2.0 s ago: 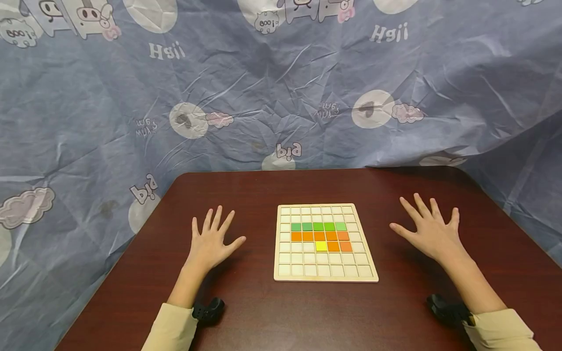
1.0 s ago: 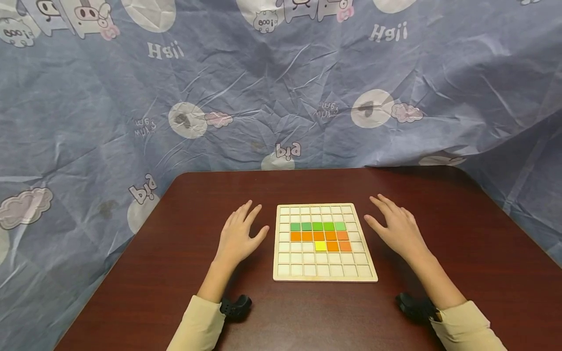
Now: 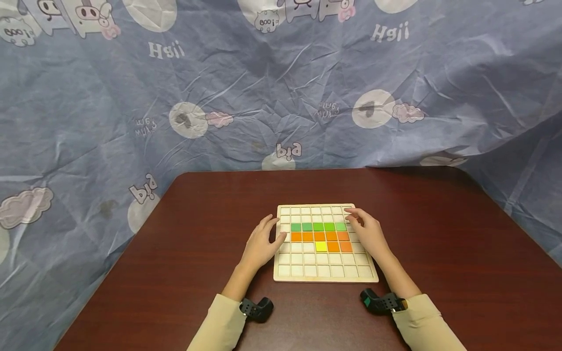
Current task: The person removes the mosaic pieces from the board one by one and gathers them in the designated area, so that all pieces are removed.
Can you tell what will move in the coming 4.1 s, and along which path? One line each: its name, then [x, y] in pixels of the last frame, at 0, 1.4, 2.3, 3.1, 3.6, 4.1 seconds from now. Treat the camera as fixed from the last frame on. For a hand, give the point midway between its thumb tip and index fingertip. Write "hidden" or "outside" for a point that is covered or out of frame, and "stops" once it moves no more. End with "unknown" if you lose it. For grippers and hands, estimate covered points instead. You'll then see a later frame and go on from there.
pale green square tile: [341, 226] [341, 226] [341, 226] [349, 223] [369, 222] [369, 224]
right hand: [353, 212] [350, 225] [351, 225] [356, 220] [375, 217] [375, 221]

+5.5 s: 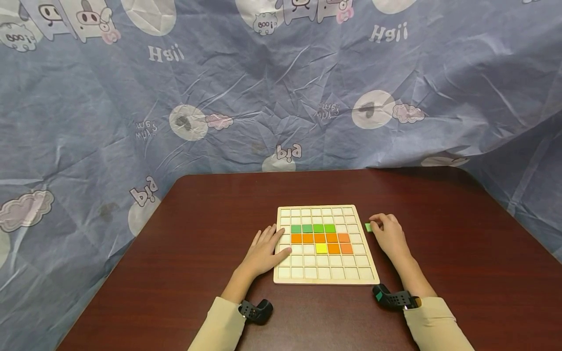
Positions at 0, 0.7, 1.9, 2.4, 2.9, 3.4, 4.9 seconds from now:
right hand: [378, 220] [362, 220] [337, 228] [338, 227] [339, 228] [339, 228] [343, 221]

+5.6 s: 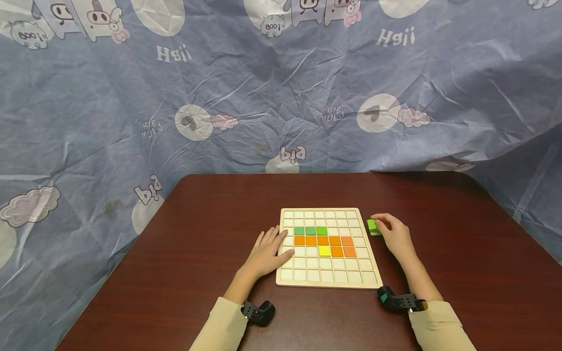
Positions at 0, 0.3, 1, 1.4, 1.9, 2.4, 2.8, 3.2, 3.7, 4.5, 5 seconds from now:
lime green square tile: [373, 224] [376, 225] [374, 225] [389, 226] stops
right hand: [381, 218] [385, 220] [383, 220] [397, 221] [394, 225] [394, 226] [394, 226] [395, 221] [368, 219] [347, 223] [348, 225]

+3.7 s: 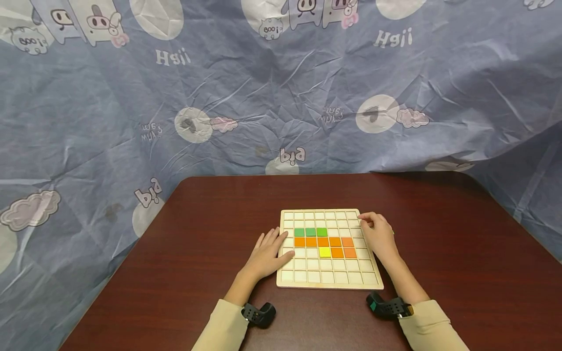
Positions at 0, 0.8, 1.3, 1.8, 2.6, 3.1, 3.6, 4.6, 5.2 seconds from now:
lime green square tile: [321, 232] [321, 232] [321, 232] [321, 232] [321, 232] [321, 234] [323, 232] [346, 223] [395, 224]
right hand: [368, 219] [346, 224] [347, 226] [333, 234] [332, 230] [332, 233] [332, 230] [350, 217] [398, 216]

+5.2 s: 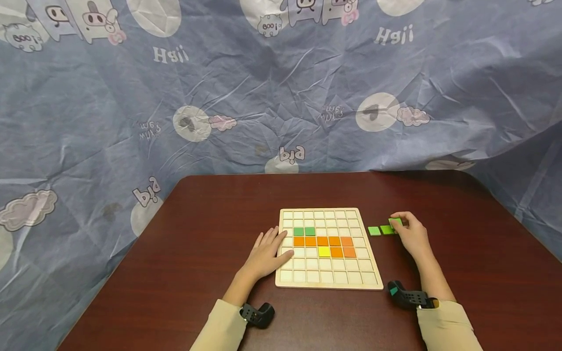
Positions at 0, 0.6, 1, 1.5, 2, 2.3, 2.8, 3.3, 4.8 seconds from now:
right hand: [399, 216] [404, 222] [404, 224] [405, 224] [403, 208] [387, 208] [358, 214] [336, 224] [318, 232]

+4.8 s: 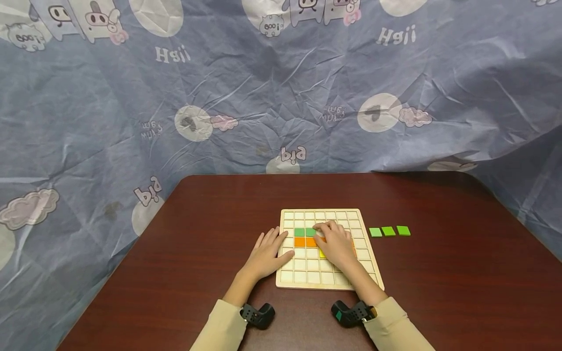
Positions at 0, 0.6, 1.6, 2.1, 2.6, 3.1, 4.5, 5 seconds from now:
sea green square tile: [311, 232] [310, 233] [313, 232] [326, 222] [353, 213] [383, 214] [411, 225] [416, 227]
right hand: [319, 233] [318, 233] [320, 233] [333, 222] [362, 210] [394, 209] [423, 220] [427, 223]

